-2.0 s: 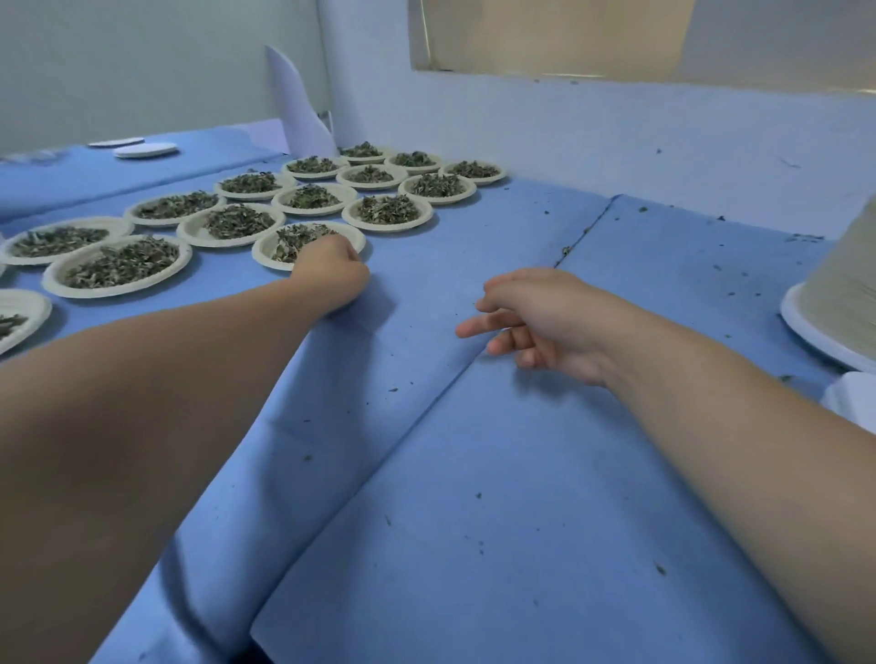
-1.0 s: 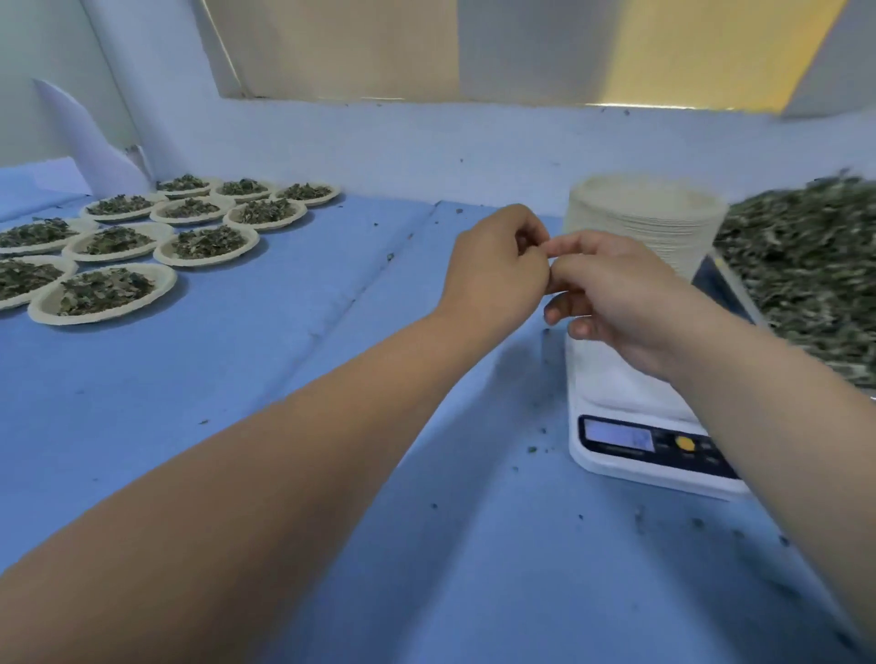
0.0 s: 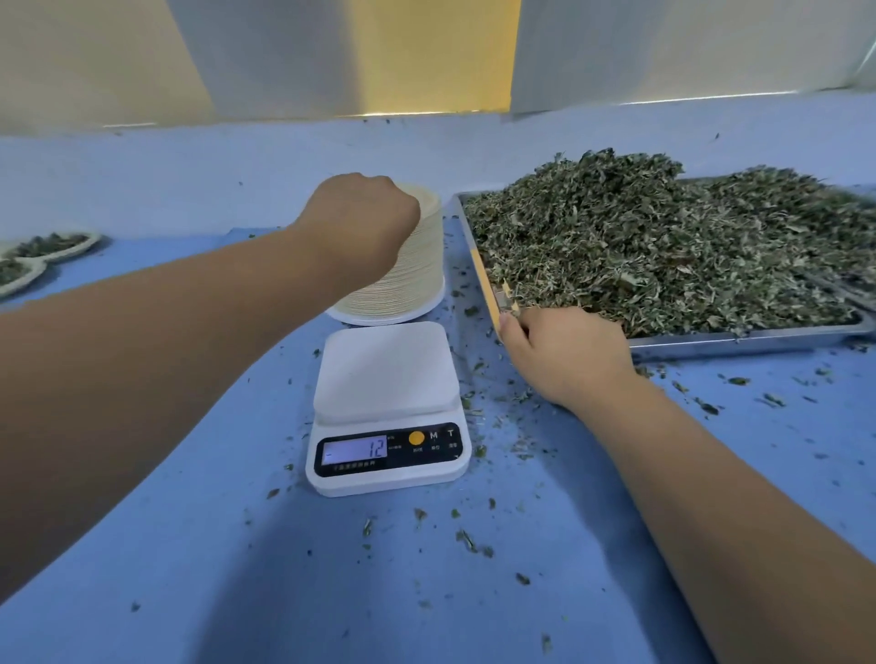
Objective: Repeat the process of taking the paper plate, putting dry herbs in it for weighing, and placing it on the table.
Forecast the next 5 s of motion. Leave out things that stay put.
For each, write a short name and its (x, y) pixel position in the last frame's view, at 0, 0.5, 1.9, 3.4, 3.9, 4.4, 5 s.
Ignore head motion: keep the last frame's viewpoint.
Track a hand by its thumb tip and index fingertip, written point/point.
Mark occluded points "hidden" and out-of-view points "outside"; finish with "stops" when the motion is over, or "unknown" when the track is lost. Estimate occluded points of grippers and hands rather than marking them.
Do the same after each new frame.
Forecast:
beige paper plate: (397, 201) (391, 201) (384, 192) (386, 358) stops
left hand: (360, 228)/(369, 237) (368, 222)/(381, 225) (342, 206)/(361, 198) (274, 352)/(301, 337) (277, 350)/(304, 352) (280, 348)/(305, 339) (260, 337)/(288, 319)
right hand: (505, 309)/(531, 348) (504, 310)/(534, 353) (508, 310)/(532, 355) (514, 347)/(457, 307) (498, 329)/(514, 336) (489, 319)/(525, 350) (457, 262)/(491, 267)

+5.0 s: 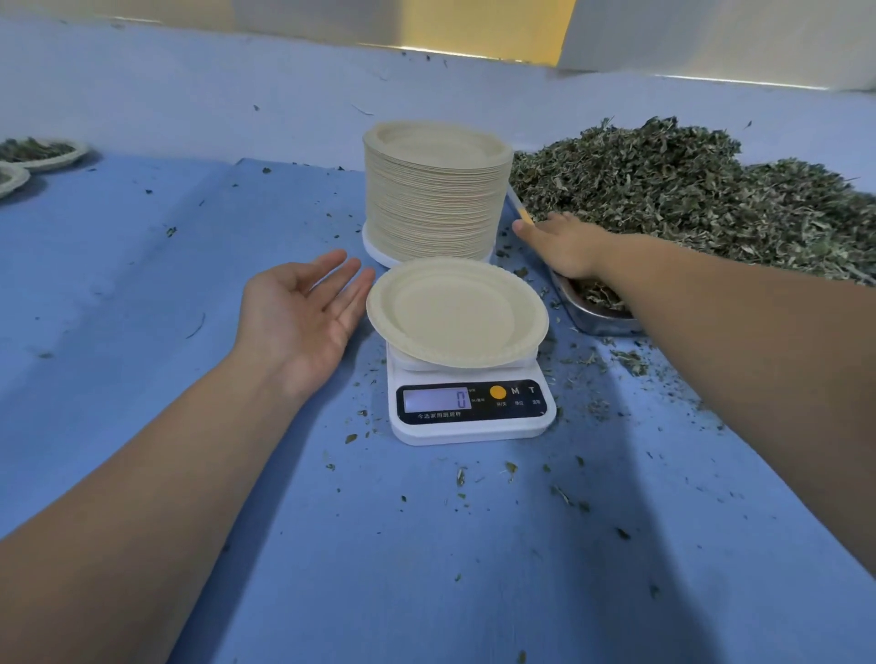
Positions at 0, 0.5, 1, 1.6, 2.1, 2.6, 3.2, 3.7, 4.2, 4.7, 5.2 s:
handful of dried herbs: hidden hidden hidden hidden (585, 279) (532, 291) (456, 307) stops
left hand: (321, 275)/(348, 259) (326, 273)/(351, 260) (323, 268)/(350, 255) (326, 269)/(352, 257) (329, 268)/(356, 257) (338, 271)/(352, 260) (344, 273)/(352, 258) (345, 277)/(356, 260) stops
right hand: (515, 219)/(538, 230) (515, 225)/(543, 260) (546, 249)/(586, 281) (550, 272)/(587, 304) (584, 237)/(606, 279) (536, 172)/(562, 230) (452, 224)/(471, 265) (580, 255)/(605, 299) (583, 262)/(618, 319) (551, 281)/(574, 311) (591, 244)/(605, 278)

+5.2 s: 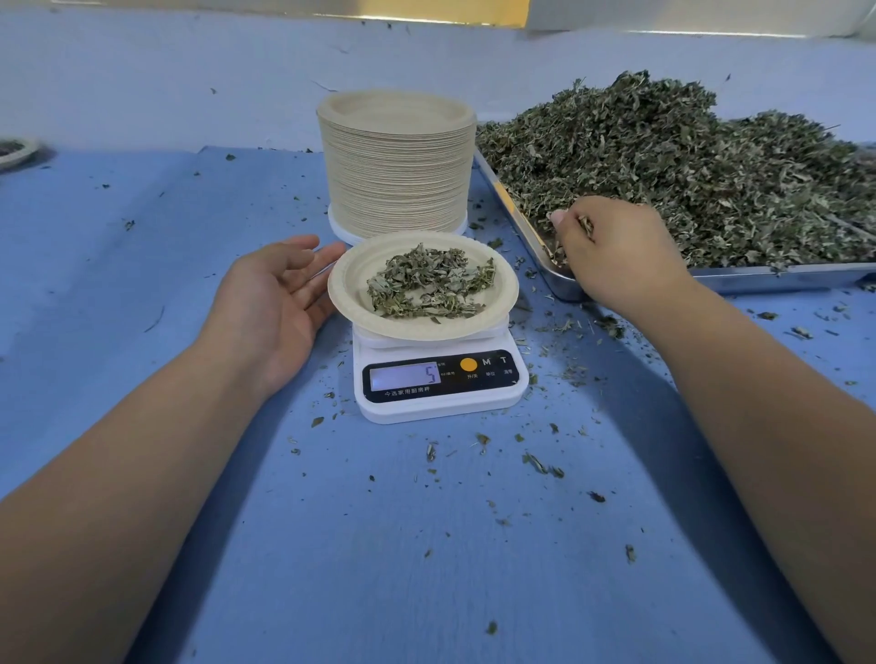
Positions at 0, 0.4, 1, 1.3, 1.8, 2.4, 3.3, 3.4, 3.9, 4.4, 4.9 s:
handful of dried herbs: (571, 238) (571, 238) (559, 213) (430, 191) (409, 256) (425, 256) hidden hidden hidden hidden hidden
pinch of dried herbs: hidden hidden hidden hidden hidden hidden (423, 240) (420, 244) (495, 189) (580, 225) hidden
left hand: (308, 259)/(320, 241) (307, 260)/(320, 241) (312, 263)/(320, 241) (314, 262)/(321, 242) (318, 267)/(331, 243) (320, 270)/(338, 250) (319, 268)/(337, 248) (319, 269)/(339, 250) (322, 272)/(343, 252) (327, 280)/(347, 255) (333, 230)/(362, 239)
right hand: (560, 206)/(578, 242) (571, 193)/(589, 239) (558, 157)/(566, 210) (416, 120)/(436, 185) (387, 200)/(409, 232) (564, 213)/(571, 245) (374, 244)/(389, 209) (384, 254)/(396, 236) (462, 186)/(460, 175) (556, 214)/(559, 207) (478, 242)/(493, 272)

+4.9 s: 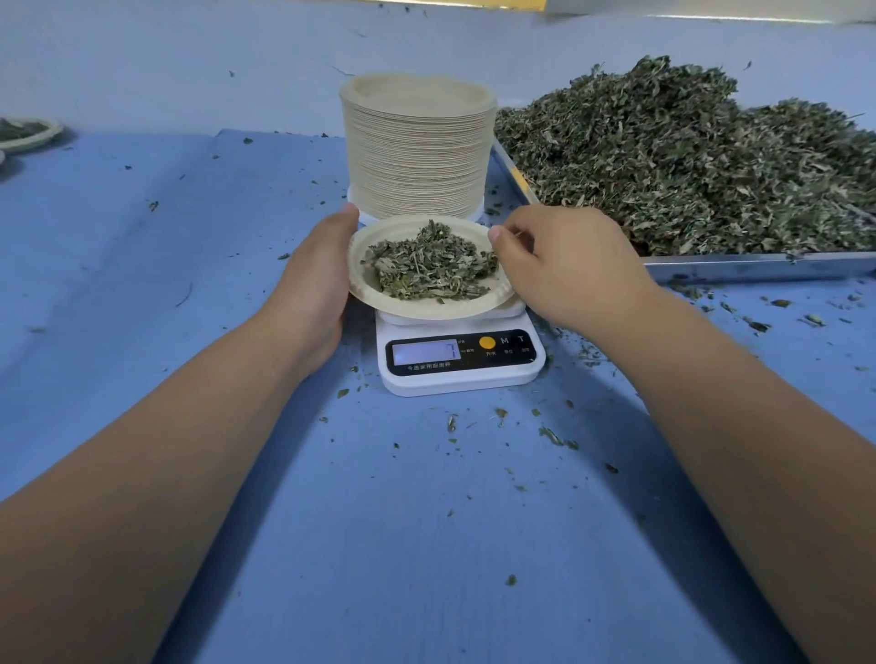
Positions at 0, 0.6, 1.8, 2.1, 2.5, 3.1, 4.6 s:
beige paper plate: (433, 266) (418, 260) outside outside hidden outside hidden
beige paper plate: (418, 96) (418, 96) (418, 96) (418, 96) (418, 96) (418, 96) (449, 75)
left hand: (357, 210)/(383, 220) (343, 208)/(367, 220) outside unknown
right hand: (499, 223)/(512, 254) (483, 218)/(490, 237) outside outside outside (144, 291)/(125, 207) (559, 220)/(571, 259)

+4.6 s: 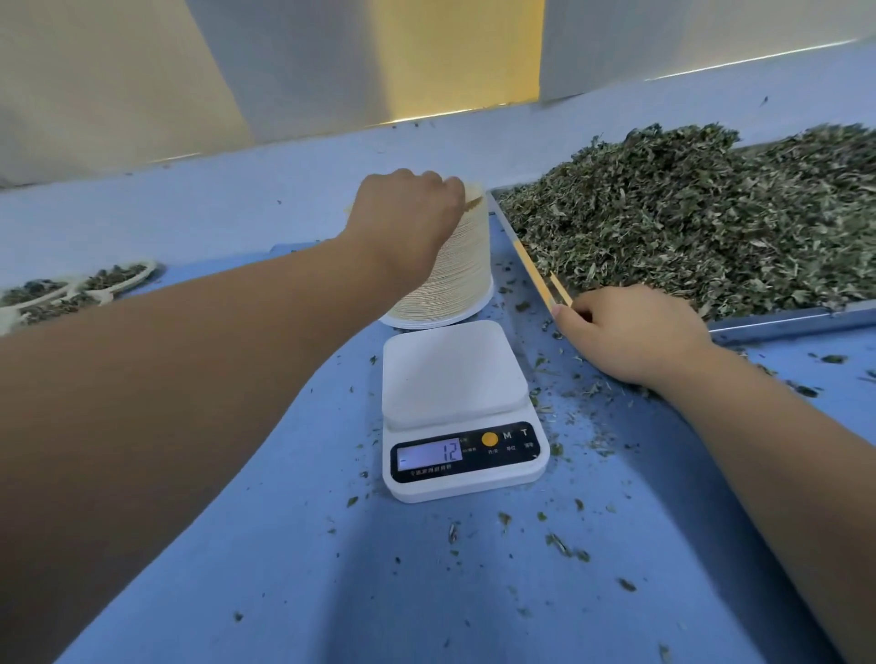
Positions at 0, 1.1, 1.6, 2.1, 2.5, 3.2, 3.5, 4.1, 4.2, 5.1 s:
beige paper plate: (431, 196) (419, 355) (440, 361) stops
clump of dried herbs: hidden hidden hidden hidden hidden hidden hidden hidden (593, 305) (614, 291)
left hand: (409, 222)/(431, 202) (345, 364)/(363, 343) (349, 377)/(362, 340) (324, 377)/(337, 351) (330, 375)/(339, 355) stops
right hand: (558, 300)/(581, 333) (558, 301)/(597, 339) (561, 288)/(606, 335) (572, 285)/(626, 333) (583, 283)/(642, 339) (569, 281)/(620, 325) (599, 281)/(651, 330) (550, 308)/(585, 333) (560, 289)/(583, 311) (591, 255)/(613, 270)

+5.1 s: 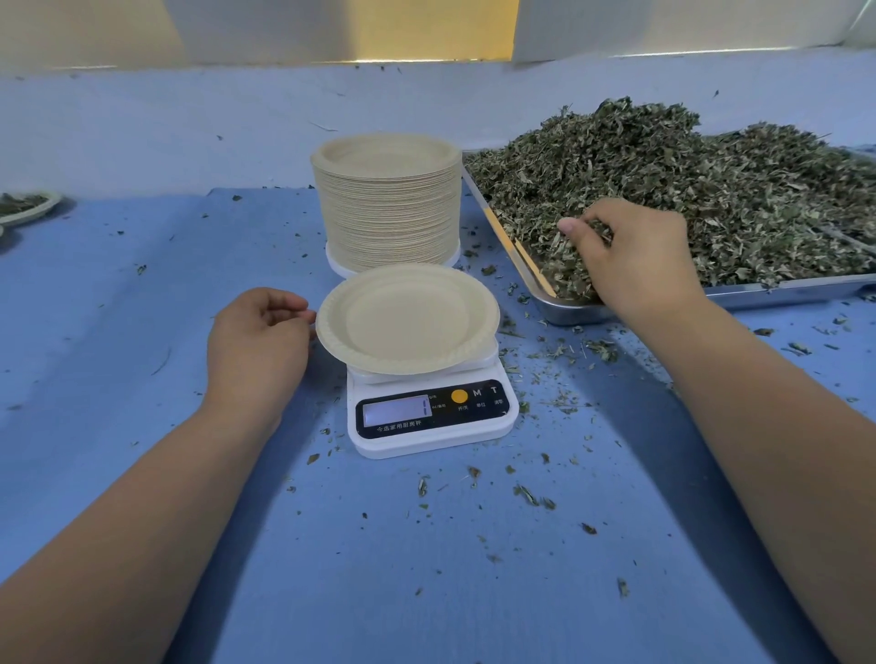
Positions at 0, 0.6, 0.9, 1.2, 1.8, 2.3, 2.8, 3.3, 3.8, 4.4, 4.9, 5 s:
clump of dried herbs: (582, 257) (572, 215) (483, 181) (399, 311) (410, 302) (408, 308) (416, 306) stops
pinch of dried herbs: hidden hidden hidden hidden hidden hidden hidden hidden hidden (546, 256) (442, 210) (400, 212)
left hand: (292, 327)/(303, 307) (307, 322)/(314, 305) (303, 325)/(311, 307) (305, 323)/(312, 305) (305, 318)/(308, 306) (305, 317)/(308, 305) (286, 338)/(312, 308) (287, 335)/(314, 307) (289, 334)/(315, 308) (289, 332)/(315, 307) (283, 310)/(299, 300) (273, 293)/(282, 296)
right hand: (566, 218)/(583, 237) (557, 158)/(577, 186) (452, 105)/(485, 149) (346, 241)/(387, 274) (371, 250)/(391, 255) (401, 260)/(410, 262) (500, 265)/(549, 300) (507, 261)/(567, 310) (499, 274)/(551, 304) (528, 226)/(562, 268) (395, 194)/(429, 240) (346, 202)/(391, 234)

